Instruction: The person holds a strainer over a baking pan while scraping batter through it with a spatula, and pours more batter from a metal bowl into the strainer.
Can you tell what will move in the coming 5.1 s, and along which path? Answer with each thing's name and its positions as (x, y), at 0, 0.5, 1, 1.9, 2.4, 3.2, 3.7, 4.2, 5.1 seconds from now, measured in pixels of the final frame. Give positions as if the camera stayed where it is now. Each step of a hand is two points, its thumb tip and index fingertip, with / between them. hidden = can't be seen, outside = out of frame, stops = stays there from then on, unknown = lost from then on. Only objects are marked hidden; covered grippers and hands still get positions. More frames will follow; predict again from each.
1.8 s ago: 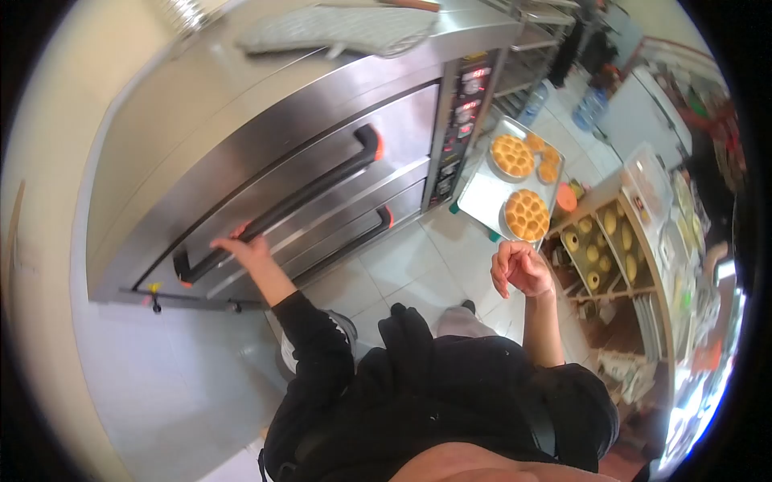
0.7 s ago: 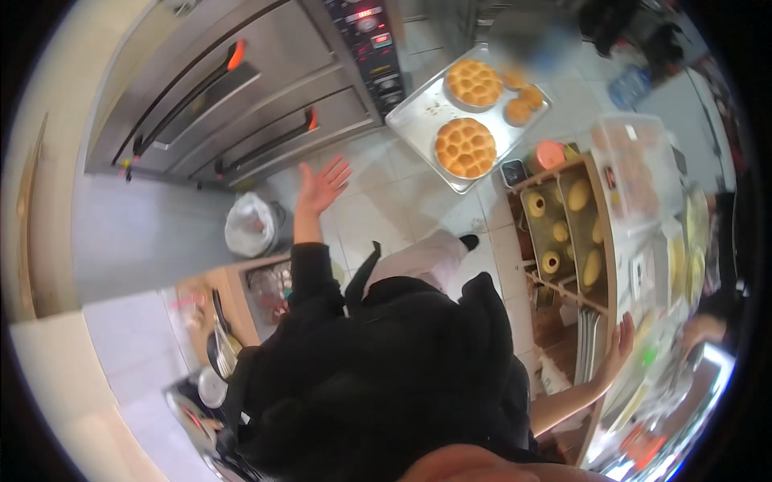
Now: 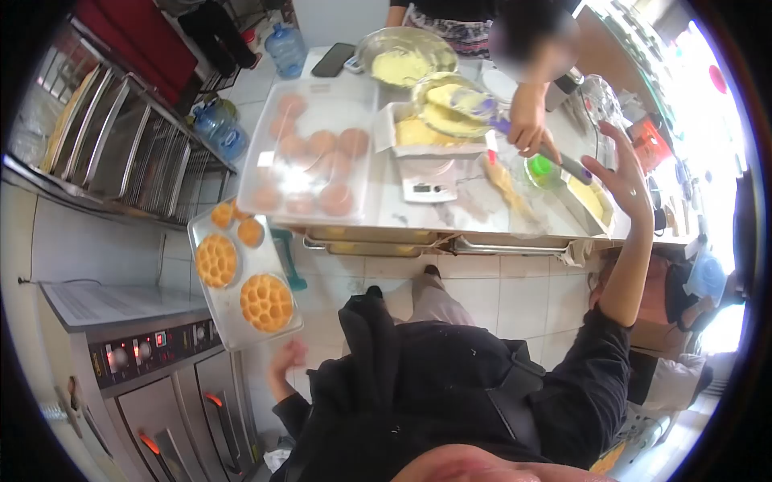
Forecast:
metal mesh strainer: (449, 111) (449, 111) (462, 102) (454, 113) (437, 120) (435, 119) (439, 118) (436, 112) (442, 115)
purple spatula with gray handle: (511, 131) (511, 131) (511, 125) (517, 141) (511, 153) (510, 92) (505, 98) (527, 100) (513, 83)
left hand: (297, 338)/(298, 331) (535, 147)/(535, 147) (533, 156)/(525, 137) (508, 150)/(527, 148) (501, 151)/(515, 154) (458, 158)/(471, 173) stops
right hand: (585, 163)/(603, 125) (570, 176)/(548, 159) (551, 182)/(545, 166) (542, 198)/(534, 183) (541, 198)/(530, 186) (570, 91)/(566, 61) (533, 69)/(528, 99) (571, 68)/(565, 100) (543, 54)/(542, 79)

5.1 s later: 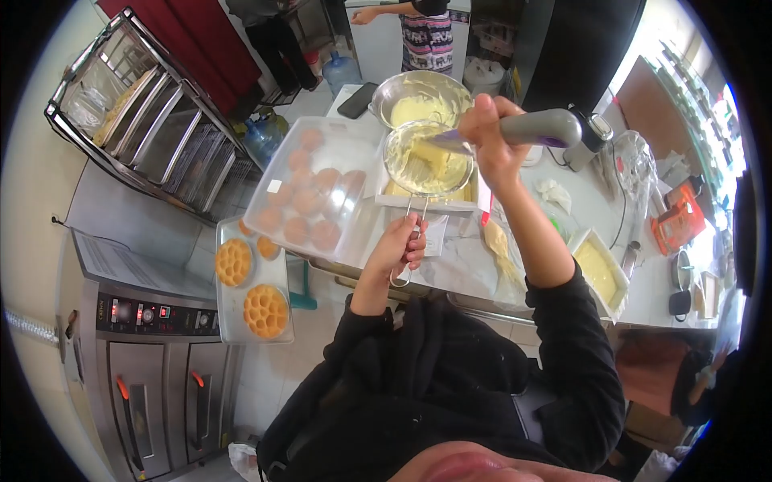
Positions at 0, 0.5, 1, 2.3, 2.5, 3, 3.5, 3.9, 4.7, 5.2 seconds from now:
purple spatula with gray handle: (475, 136) (469, 147) (484, 158) (483, 160) (478, 154) (481, 163) (487, 160) (491, 138) (500, 128) (499, 142)
right hand: (473, 100)/(478, 130) (468, 119)/(473, 148) (485, 116)/(487, 150) (470, 140)/(480, 169) (458, 133)/(470, 163) (466, 140)/(473, 169) (487, 133)/(490, 162) (499, 105)/(500, 134) (547, 96)/(544, 125) (538, 104)/(542, 133)

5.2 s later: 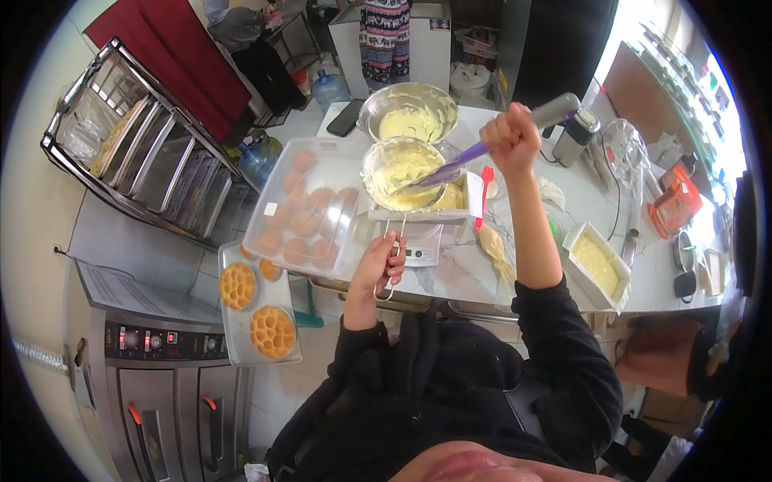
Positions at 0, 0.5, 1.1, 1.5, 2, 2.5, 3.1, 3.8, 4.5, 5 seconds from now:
purple spatula with gray handle: (480, 149) (464, 198) (473, 174) (460, 202) (467, 171) (481, 164) (471, 163) (467, 185) (461, 209) (463, 210)
left hand: (393, 229)/(402, 246) (404, 228)/(413, 245) (413, 231)/(420, 247) (410, 228)/(418, 246) (410, 230)/(418, 247) (409, 226)/(418, 242) (410, 227)/(417, 244) (412, 230)/(419, 245) (416, 232)/(423, 248) (406, 230)/(420, 246)
right hand: (515, 107)/(522, 136) (446, 186)/(454, 198) (472, 162)/(472, 180) (439, 201)/(446, 205) (473, 150)/(478, 173) (480, 128)/(497, 156) (464, 146)/(471, 166) (464, 170)/(478, 192) (447, 215)/(457, 221) (462, 212)/(479, 226)

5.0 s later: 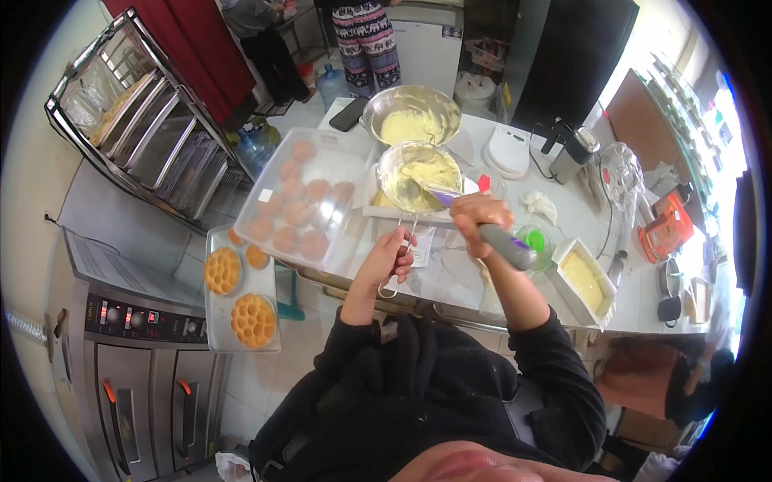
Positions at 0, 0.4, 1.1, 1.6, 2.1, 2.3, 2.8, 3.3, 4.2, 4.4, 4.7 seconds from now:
purple spatula with gray handle: (462, 211) (466, 196) (445, 217) (462, 193) (445, 214) (455, 203) (442, 200) (451, 195) (453, 163) (453, 165) (459, 163)
right hand: (461, 212)/(476, 227) (467, 185)/(472, 202) (426, 228)/(445, 232) (468, 185)/(475, 201) (425, 221)/(442, 227) (443, 211)/(456, 217) (419, 205)/(446, 216) (435, 199)/(448, 204) (446, 152)/(452, 167) (444, 153)/(454, 171) (451, 151)/(460, 167)

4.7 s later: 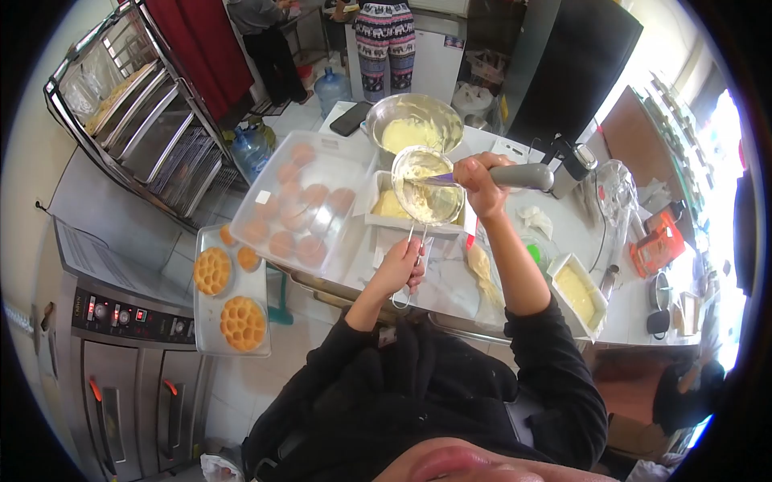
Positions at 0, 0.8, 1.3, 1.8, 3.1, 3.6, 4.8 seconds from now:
metal mesh strainer: (426, 195) (418, 189) (415, 192) (422, 182) (441, 199) (428, 187) (404, 180)
purple spatula with gray handle: (470, 178) (491, 208) (495, 216) (478, 231) (529, 222) (541, 174) (541, 205)
left hand: (419, 240)/(422, 254) (403, 230)/(407, 246) (400, 233)/(406, 246) (401, 225)/(405, 242) (406, 236)/(410, 252) (386, 226)/(394, 242) (351, 213)/(360, 231)
right hand: (464, 166)/(471, 182) (500, 206)/(511, 217) (518, 213)/(519, 228) (471, 240)/(478, 246) (536, 221)/(538, 236) (566, 148)/(550, 157) (567, 198)/(562, 197)

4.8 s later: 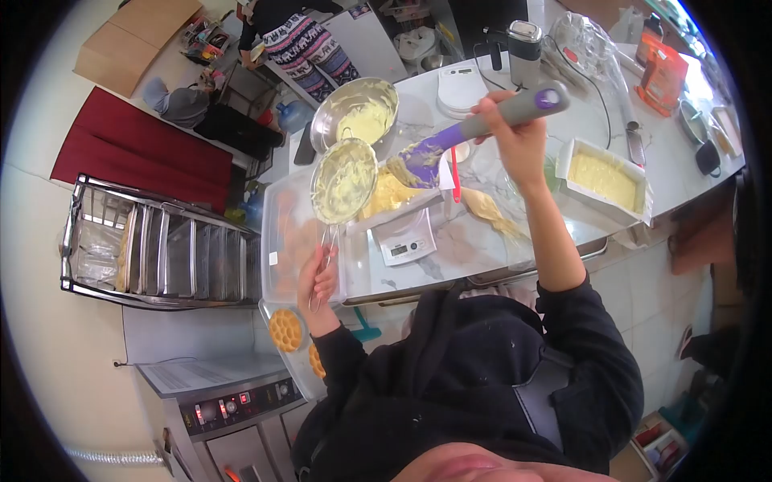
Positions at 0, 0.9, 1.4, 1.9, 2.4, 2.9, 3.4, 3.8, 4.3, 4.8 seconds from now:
metal mesh strainer: (343, 188) (355, 184) (354, 191) (353, 189) (346, 183) (348, 188) (354, 186) (351, 181) (360, 176) (360, 171)
purple spatula with gray handle: (461, 133) (339, 249) (365, 204) (397, 147) (400, 118) (407, 119) (406, 114) (407, 107) (382, 94) (375, 90)
left hand: (316, 246)/(331, 255) (332, 236)/(352, 239) (336, 238)/(355, 244) (335, 240)/(354, 249) (330, 236)/(349, 246) (330, 239)/(349, 250) (336, 237)/(354, 249) (339, 235)/(354, 250) (343, 228)/(356, 242) (344, 226)/(357, 243)
right hand: (484, 104)/(482, 105) (349, 277)/(337, 269) (355, 225)/(365, 202) (401, 147)/(411, 138) (433, 107)/(438, 103) (442, 93)/(443, 91) (441, 66)/(435, 74) (464, 55)/(453, 82) (391, 22)/(405, 47) (383, 22)/(398, 45)

